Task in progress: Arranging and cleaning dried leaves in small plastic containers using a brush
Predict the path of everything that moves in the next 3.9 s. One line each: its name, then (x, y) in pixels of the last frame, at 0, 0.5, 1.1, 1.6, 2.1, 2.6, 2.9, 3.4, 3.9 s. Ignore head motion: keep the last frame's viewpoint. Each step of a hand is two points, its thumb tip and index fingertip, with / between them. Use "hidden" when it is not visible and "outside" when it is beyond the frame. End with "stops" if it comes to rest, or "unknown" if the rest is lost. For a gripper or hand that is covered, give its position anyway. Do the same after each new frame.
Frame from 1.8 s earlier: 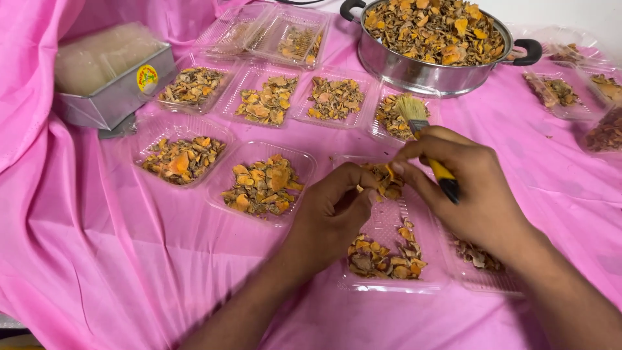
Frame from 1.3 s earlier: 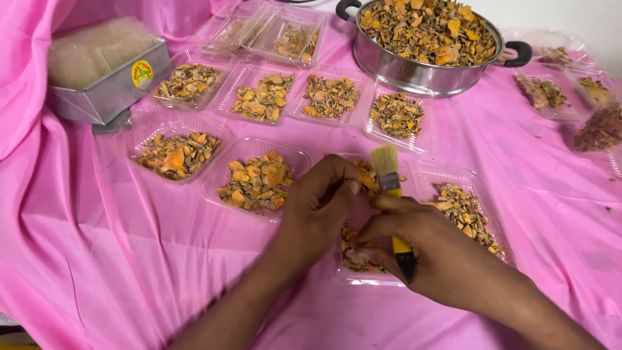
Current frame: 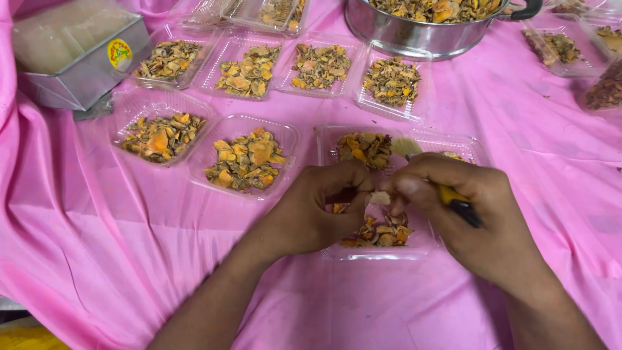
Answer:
yellow-handled paintbrush: (437, 183) (428, 249) (431, 244) (467, 214) (421, 199) (426, 193) (461, 243) (435, 235) (439, 238)
pale tan dried slice: (379, 198) (367, 178) (368, 176) (368, 174) (374, 191) (375, 191) hidden hidden hidden
left hand: (361, 203)/(364, 206) (356, 187)/(344, 196) (355, 178)/(344, 188) (355, 184)/(345, 190) (367, 186)/(372, 190) (366, 186)/(362, 199) (366, 176)/(358, 190) (364, 170)/(354, 188) (362, 170)/(367, 175)
right hand: (403, 184)/(386, 189) (446, 262)/(419, 241) (448, 255)/(423, 231) (459, 217)/(432, 193) (388, 205)/(381, 196) (406, 208)/(394, 197) (475, 265)/(454, 241) (448, 269)/(427, 224) (449, 258)/(432, 227)

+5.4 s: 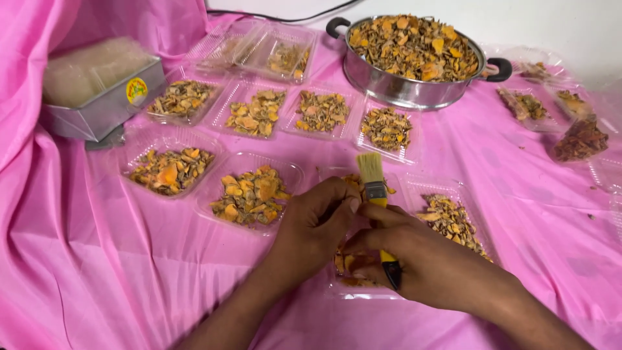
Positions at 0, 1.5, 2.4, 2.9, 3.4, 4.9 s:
yellow-handled paintbrush: (381, 222) (424, 193) (431, 288) (417, 276) (444, 207) (462, 272)
orange dried slice: hidden (382, 234) (361, 210) (357, 208) (370, 212) (373, 209)
left hand: (354, 205)/(355, 217) (369, 235)/(368, 245) (350, 218)/(337, 227) (354, 220)/(333, 226) (359, 226)/(353, 232) (363, 216)/(349, 231)
right hand: (352, 277)/(346, 273) (391, 232)/(385, 224) (447, 291)/(421, 279) (434, 295)/(410, 271) (400, 227)/(393, 204) (485, 305)/(442, 264)

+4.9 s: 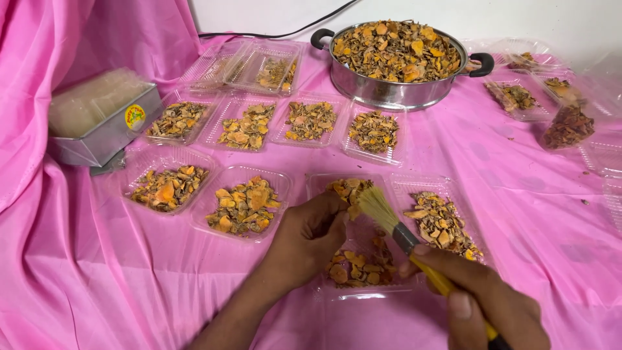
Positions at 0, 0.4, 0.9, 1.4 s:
yellow-handled paintbrush: (430, 264) (391, 277) (399, 198) (359, 162)
orange dried slice: (353, 211) (343, 214) (352, 213) (344, 188)
left hand: (344, 218)/(331, 233) (339, 216)/(333, 231) (341, 221)/(339, 231) (334, 210)/(340, 224)
right hand: (448, 293)/(414, 258) (416, 300)/(392, 272) (377, 221)/(368, 204) (349, 180)/(343, 178)

